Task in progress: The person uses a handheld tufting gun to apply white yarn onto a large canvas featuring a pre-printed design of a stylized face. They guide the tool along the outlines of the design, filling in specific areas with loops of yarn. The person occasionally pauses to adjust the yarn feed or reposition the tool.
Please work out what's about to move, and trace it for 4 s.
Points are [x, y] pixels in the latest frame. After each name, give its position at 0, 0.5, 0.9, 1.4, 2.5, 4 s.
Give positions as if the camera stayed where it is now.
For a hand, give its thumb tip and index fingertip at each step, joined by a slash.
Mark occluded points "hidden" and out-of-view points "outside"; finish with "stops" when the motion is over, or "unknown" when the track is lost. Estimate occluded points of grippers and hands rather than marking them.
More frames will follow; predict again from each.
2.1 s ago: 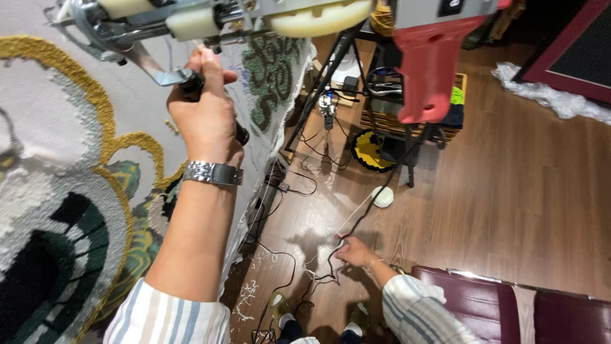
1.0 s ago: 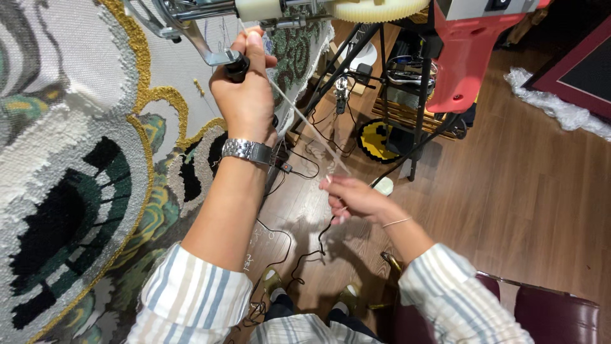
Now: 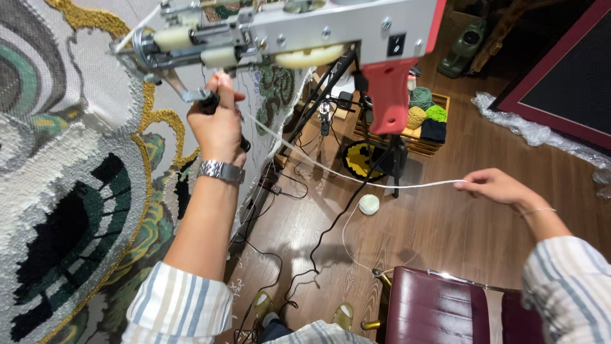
silver tufting gun with red grip: [310, 31] [279, 89] [287, 148] [309, 143] [266, 132] [248, 120]
white yarn strand: [358, 181] [315, 172] [332, 200] [360, 246] [215, 258] [226, 236]
left hand: [226, 77]/[226, 75] [217, 117]/[212, 122] [226, 159]/[223, 158] [234, 177]/[236, 176] [199, 158]/[199, 161] [193, 147]/[194, 154]
right hand: [458, 187]/[464, 195] [413, 122]/[415, 130] [380, 122]/[372, 111] [363, 168]/[348, 161] [311, 156]/[305, 152] [284, 133]/[277, 147]

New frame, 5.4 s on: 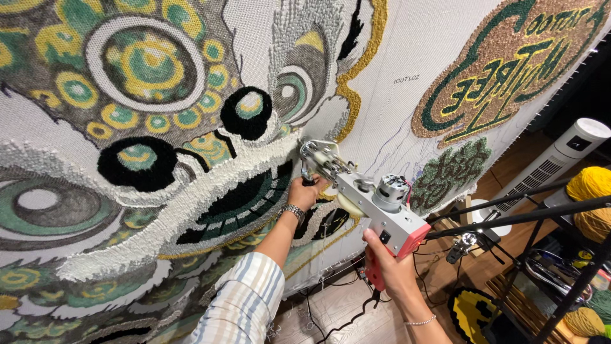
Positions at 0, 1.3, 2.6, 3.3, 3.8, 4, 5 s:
silver tufting gun with red grip: [366, 203] [370, 194] [414, 194] [413, 219] [394, 217] [392, 215] [361, 205]
white yarn strand: [323, 263] [340, 220] [358, 254] [350, 272] [327, 274] [330, 272] [328, 253]
left hand: [326, 181]/[322, 181] [325, 169]/[320, 172] [357, 187]/[348, 185] [353, 211]/[348, 212] [341, 220]/[333, 221] [339, 220]/[332, 222] [327, 194]/[327, 194]
right hand: [368, 234]/[369, 239] [374, 223]/[372, 232] [443, 240]/[430, 232] [437, 261]/[428, 256] [416, 256]/[403, 251] [414, 254]/[400, 254] [368, 242]/[373, 245]

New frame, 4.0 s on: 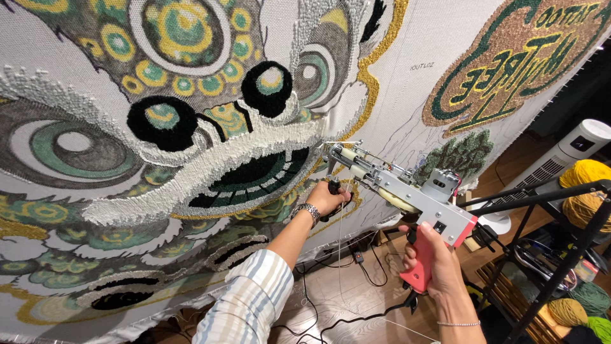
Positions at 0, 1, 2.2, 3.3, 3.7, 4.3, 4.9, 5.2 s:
silver tufting gun with red grip: [403, 192] [373, 182] [367, 181] [374, 164] [378, 165] [423, 173] [437, 187] [414, 194]
white yarn strand: [340, 244] [339, 225] [350, 211] [364, 195] [357, 206] [367, 224] [367, 238] [357, 248]
left hand: [349, 197]/[342, 198] [339, 171]/[338, 172] [331, 160]/[325, 165] [333, 145]/[320, 159] [337, 146]/[327, 155] [367, 166]/[364, 167] [374, 177]/[371, 179] [360, 193]/[358, 194]
right hand: [424, 225]/[410, 227] [381, 213]/[384, 217] [371, 209]/[373, 220] [380, 197]/[382, 204] [386, 200]/[384, 206] [450, 211]/[433, 206] [464, 231]/[451, 218] [442, 233]/[431, 230]

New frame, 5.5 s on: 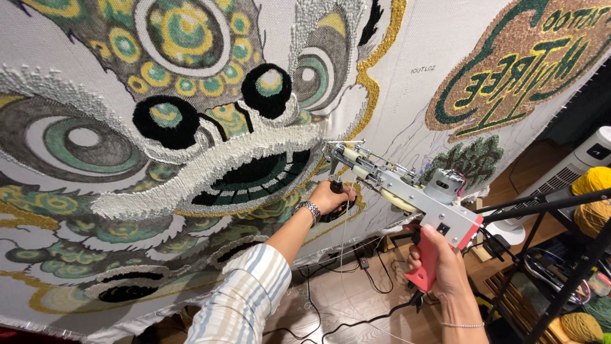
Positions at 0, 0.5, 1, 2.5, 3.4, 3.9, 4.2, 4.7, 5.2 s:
silver tufting gun with red grip: [407, 195] [403, 193] [410, 192] [366, 182] [370, 171] [375, 166] [379, 166] [410, 170] [439, 174]
white yarn strand: [343, 247] [341, 243] [345, 245] [343, 226] [349, 212] [345, 226] [334, 214] [365, 224] [371, 229]
left hand: [352, 197]/[352, 197] [350, 198]/[343, 199] [350, 195]/[352, 196] [328, 167]/[318, 175] [330, 155]/[320, 169] [333, 147]/[323, 162] [336, 146]/[327, 161] [365, 164]/[359, 159] [378, 169]/[373, 170]
right hand: [428, 230]/[418, 231] [423, 225]/[406, 228] [434, 226]/[412, 230] [369, 212]/[364, 219] [373, 204]/[374, 210] [379, 199]/[376, 208] [383, 199]/[382, 202] [430, 207]/[417, 205] [466, 220]/[450, 207]

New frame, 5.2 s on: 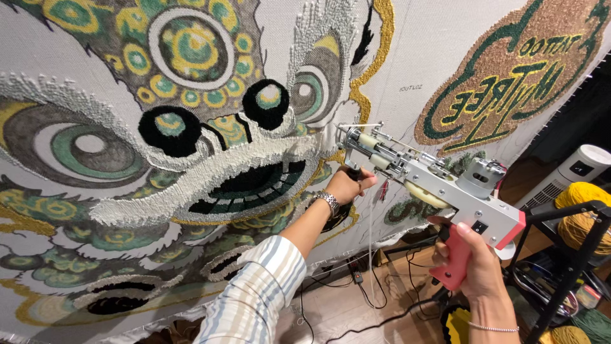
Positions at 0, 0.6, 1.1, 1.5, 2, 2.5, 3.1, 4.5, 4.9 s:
silver tufting gun with red grip: [434, 186] [410, 202] [405, 197] [392, 190] [364, 191] [363, 188] [365, 184] [418, 188] [441, 195]
white yarn strand: [370, 239] [353, 252] [350, 248] [357, 246] [350, 238] [350, 227] [354, 225] [354, 231] [365, 240]
left hand: [377, 181]/[371, 182] [359, 201]/[356, 204] [353, 202]/[349, 205] [349, 193]/[346, 195] [315, 178]/[305, 183] [309, 175]/[299, 171] [311, 170]/[305, 169] [368, 179]/[362, 186] [379, 181]/[373, 189]
right hand: [461, 229]/[446, 217] [432, 233]/[417, 230] [426, 227]/[418, 227] [408, 219]/[406, 223] [368, 219]/[369, 225] [366, 218]/[366, 225] [368, 216]/[370, 222] [439, 227]/[428, 225] [470, 241]/[448, 239]

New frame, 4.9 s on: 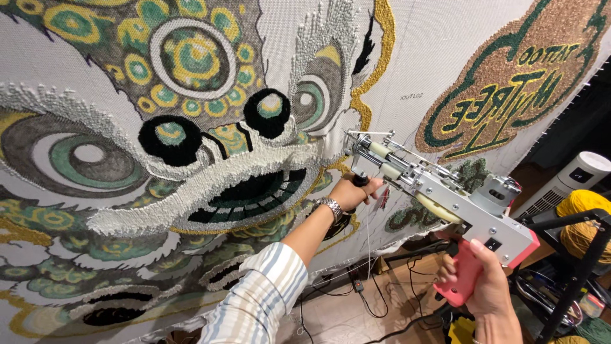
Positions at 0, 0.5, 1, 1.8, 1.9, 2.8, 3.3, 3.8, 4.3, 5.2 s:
silver tufting gun with red grip: [444, 198] [413, 207] [407, 202] [373, 191] [368, 193] [374, 190] [378, 181] [380, 179] [409, 184] [429, 202]
white yarn strand: [368, 244] [343, 255] [341, 256] [328, 246] [333, 239] [338, 232] [356, 227] [355, 222] [362, 231] [367, 255]
left hand: [381, 184]/[376, 192] [362, 205]/[361, 209] [354, 210]/[347, 214] [336, 186]/[333, 188] [333, 183]/[330, 185] [334, 172]/[328, 178] [337, 163]/[327, 174] [338, 159]/[332, 166] [364, 176]/[357, 170] [374, 195]/[371, 197]
right hand: [474, 243]/[451, 242] [441, 242]/[424, 245] [431, 233]/[418, 239] [382, 222]/[380, 225] [376, 223]/[377, 229] [380, 219]/[380, 226] [384, 212]/[384, 218] [387, 209]/[385, 215] [429, 220]/[416, 217] [457, 243]/[448, 249]

